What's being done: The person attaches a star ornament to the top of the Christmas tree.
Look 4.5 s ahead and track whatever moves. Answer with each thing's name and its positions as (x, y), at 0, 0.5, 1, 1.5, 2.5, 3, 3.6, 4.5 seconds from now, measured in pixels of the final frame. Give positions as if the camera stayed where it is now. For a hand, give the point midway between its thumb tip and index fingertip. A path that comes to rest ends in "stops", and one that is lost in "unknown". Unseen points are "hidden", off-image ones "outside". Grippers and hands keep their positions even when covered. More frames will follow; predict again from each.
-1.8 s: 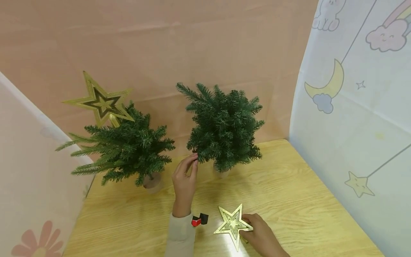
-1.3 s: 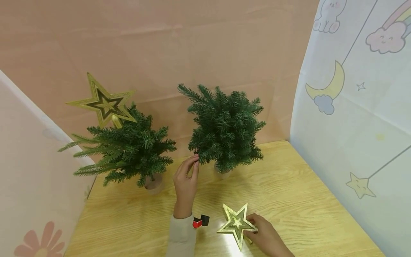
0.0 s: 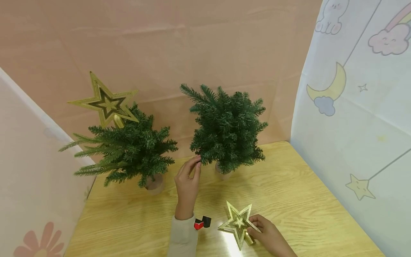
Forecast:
gold star tree topper: (240, 222) (240, 219) (240, 216) (241, 213) (242, 201) (242, 196) (241, 187) (243, 169)
right hand: (252, 230) (253, 228) (254, 224) (254, 220) (256, 211) (256, 204) (257, 195) (258, 181)

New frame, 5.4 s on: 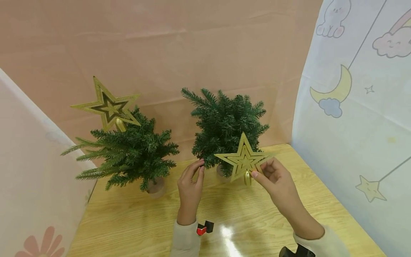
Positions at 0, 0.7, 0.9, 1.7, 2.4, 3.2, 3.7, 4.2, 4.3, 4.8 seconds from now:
gold star tree topper: (245, 159) (250, 145) (251, 142) (254, 134) (256, 129) (257, 119) (259, 108) (255, 95) (256, 92) (254, 82)
right hand: (260, 172) (264, 159) (264, 156) (263, 147) (263, 135) (266, 124) (267, 112) (263, 100) (263, 98) (261, 90)

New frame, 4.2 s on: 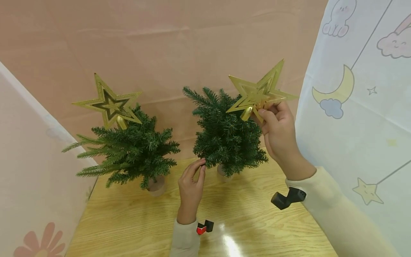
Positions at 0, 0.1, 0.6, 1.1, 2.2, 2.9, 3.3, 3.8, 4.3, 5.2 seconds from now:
gold star tree topper: (258, 94) (258, 91) (257, 81) (252, 74) (239, 68) (233, 73) (233, 74) (232, 75) (232, 77) (227, 82)
right hand: (265, 99) (265, 98) (264, 89) (260, 83) (249, 81) (244, 85) (244, 85) (244, 87) (244, 89) (241, 92)

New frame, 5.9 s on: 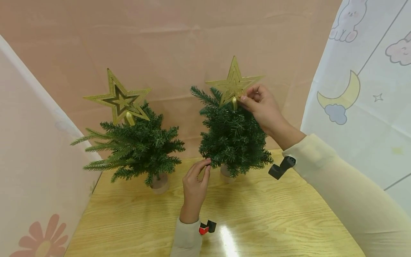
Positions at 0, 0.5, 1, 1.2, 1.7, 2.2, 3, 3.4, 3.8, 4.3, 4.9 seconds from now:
right hand: (247, 95) (247, 96) (247, 95) (246, 96) (245, 91) (248, 85) (254, 79) (254, 79) (252, 82) (254, 82) (258, 82)

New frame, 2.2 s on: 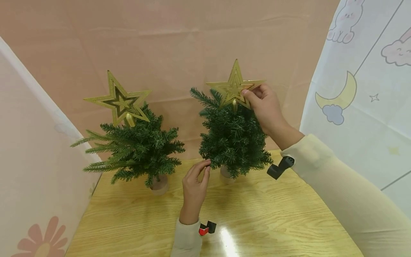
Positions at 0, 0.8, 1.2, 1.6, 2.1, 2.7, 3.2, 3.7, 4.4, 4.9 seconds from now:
right hand: (247, 86) (253, 80) (253, 80) (252, 83) (254, 83) (257, 83) (261, 80) stops

